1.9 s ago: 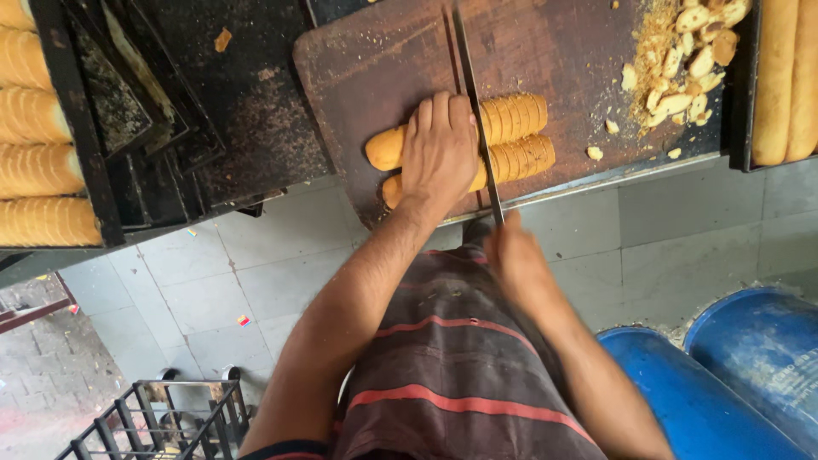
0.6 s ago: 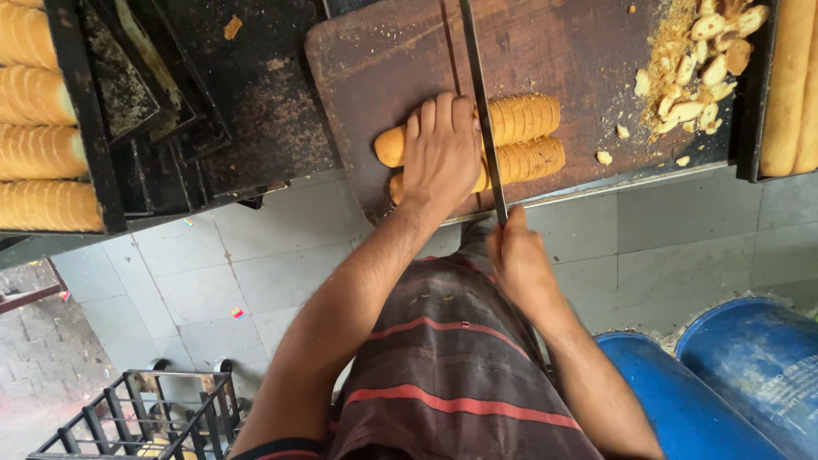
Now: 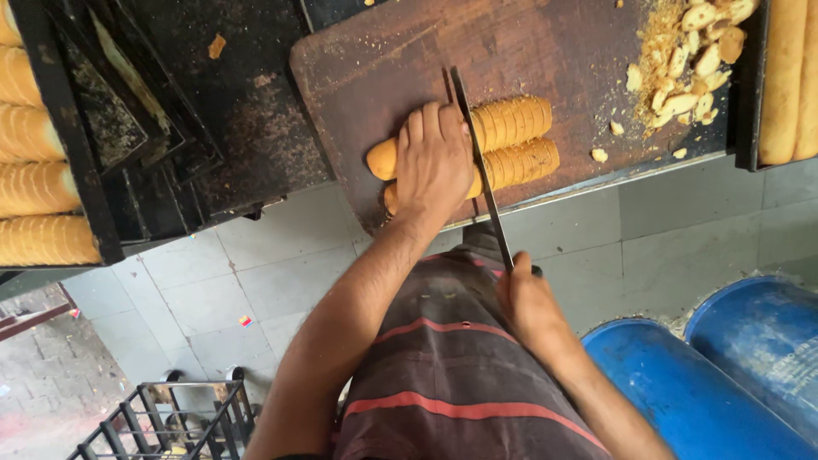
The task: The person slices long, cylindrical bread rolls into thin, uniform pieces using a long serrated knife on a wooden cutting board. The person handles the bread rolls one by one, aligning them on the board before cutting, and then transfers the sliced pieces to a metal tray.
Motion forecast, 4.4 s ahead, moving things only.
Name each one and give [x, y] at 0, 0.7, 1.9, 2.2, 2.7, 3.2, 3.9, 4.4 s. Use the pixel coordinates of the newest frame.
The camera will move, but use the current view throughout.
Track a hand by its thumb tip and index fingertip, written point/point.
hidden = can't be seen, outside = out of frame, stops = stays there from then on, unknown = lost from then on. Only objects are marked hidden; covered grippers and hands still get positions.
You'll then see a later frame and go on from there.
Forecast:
long serrated knife: [484, 176] [466, 122] [467, 143] [476, 187] [458, 130] [472, 159] [462, 138] [469, 130]
left hand: [465, 129]/[457, 117] [459, 130]/[456, 121] [457, 133]/[451, 120] [455, 131]/[448, 124] [450, 136]/[444, 117] [455, 133]/[448, 120] [457, 133]/[449, 124] [451, 137]/[446, 109]
right hand: [499, 270]/[513, 261] [483, 232]/[493, 214] [480, 251]/[496, 238] [491, 280]/[503, 266] [482, 231]/[497, 225] [484, 268]/[495, 253] [474, 254]/[487, 242] [485, 231]/[500, 225]

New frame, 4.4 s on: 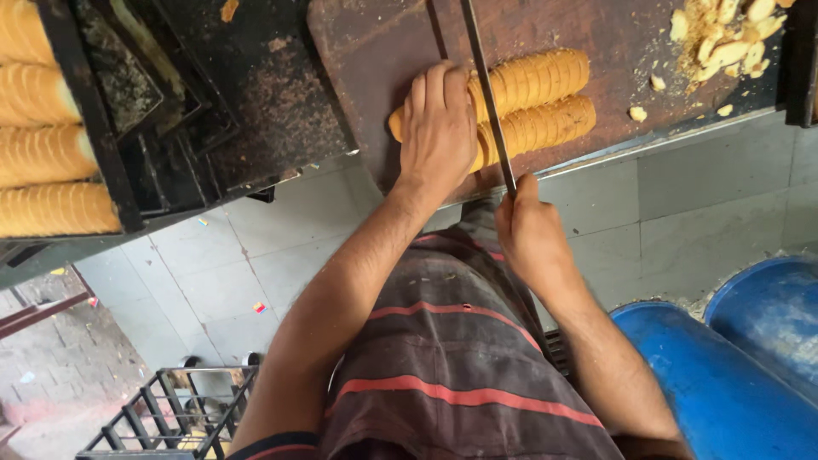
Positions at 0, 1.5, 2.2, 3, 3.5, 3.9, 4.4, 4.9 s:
long serrated knife: [487, 96] [488, 163] [478, 100] [481, 126] [479, 134] [478, 118] [479, 113] [509, 97]
left hand: [470, 99]/[466, 68] [472, 101]/[465, 93] [466, 104]/[460, 82] [466, 100]/[463, 86] [464, 100]/[459, 88] [467, 95]/[463, 87] [459, 102]/[455, 88] [458, 104]/[453, 92]
right hand: [501, 203]/[518, 198] [501, 257]/[514, 249] [494, 213]/[510, 210] [491, 240]/[508, 225] [498, 243]/[508, 237] [487, 234]/[501, 219] [500, 220]/[514, 218] [512, 217]/[512, 202]

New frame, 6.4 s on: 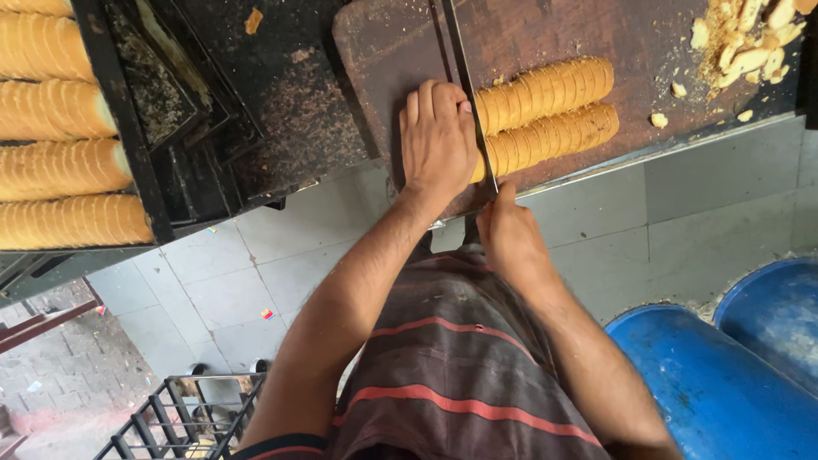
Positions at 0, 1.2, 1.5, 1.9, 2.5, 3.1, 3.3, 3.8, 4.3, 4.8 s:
long serrated knife: [469, 96] [481, 140] [486, 101] [477, 134] [483, 157] [466, 106] [477, 148] [473, 107] [487, 165] [486, 158]
long golden bread roll: [516, 102] [517, 97] [523, 93] [520, 98] [521, 94] [520, 94] [520, 97] [523, 95] [524, 98] [532, 93]
left hand: [465, 107]/[462, 98] [464, 101]/[458, 93] [460, 96]/[455, 82] [456, 105]/[455, 85] [456, 103]/[455, 89] [458, 106]/[456, 90] [458, 104]/[456, 88] [453, 108]/[446, 93] [454, 110]/[450, 96] [455, 109]/[453, 95]
right hand: [485, 208]/[500, 203] [494, 250]/[509, 244] [501, 212]/[516, 212] [495, 252]/[510, 243] [498, 266]/[513, 257] [478, 223]/[492, 209] [489, 256]/[502, 247] [492, 214]/[507, 213] [499, 274]/[515, 262] [501, 267]/[516, 252]

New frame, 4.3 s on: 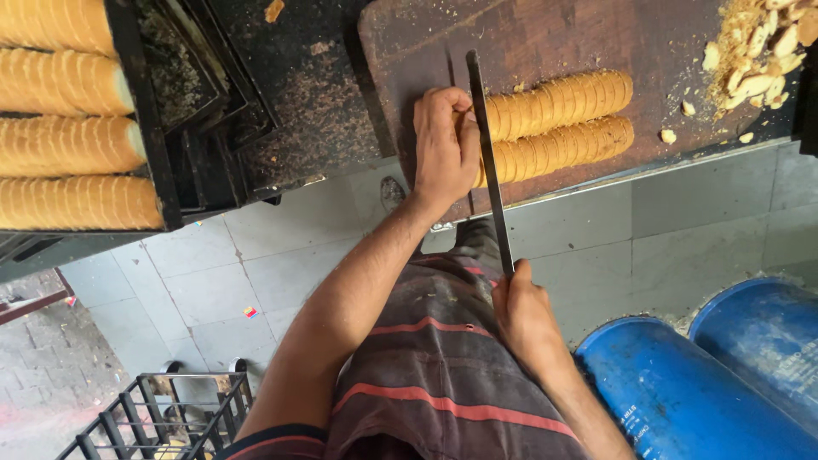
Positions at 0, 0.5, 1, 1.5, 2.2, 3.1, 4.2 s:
long serrated knife: [492, 172] [491, 166] [486, 162] [483, 161] [482, 144] [472, 134] [558, 129]
left hand: [467, 115]/[465, 101] [468, 114]/[467, 100] [467, 113]/[469, 101] [468, 113]/[469, 104] [459, 116]/[464, 104] [461, 113]/[465, 103] [450, 143]/[446, 91]
right hand: [498, 281]/[514, 270] [499, 273]/[515, 260] [494, 269]/[509, 250] [492, 263]/[506, 255] [493, 265]/[507, 259] [480, 253]/[492, 247] [523, 251]/[525, 253]

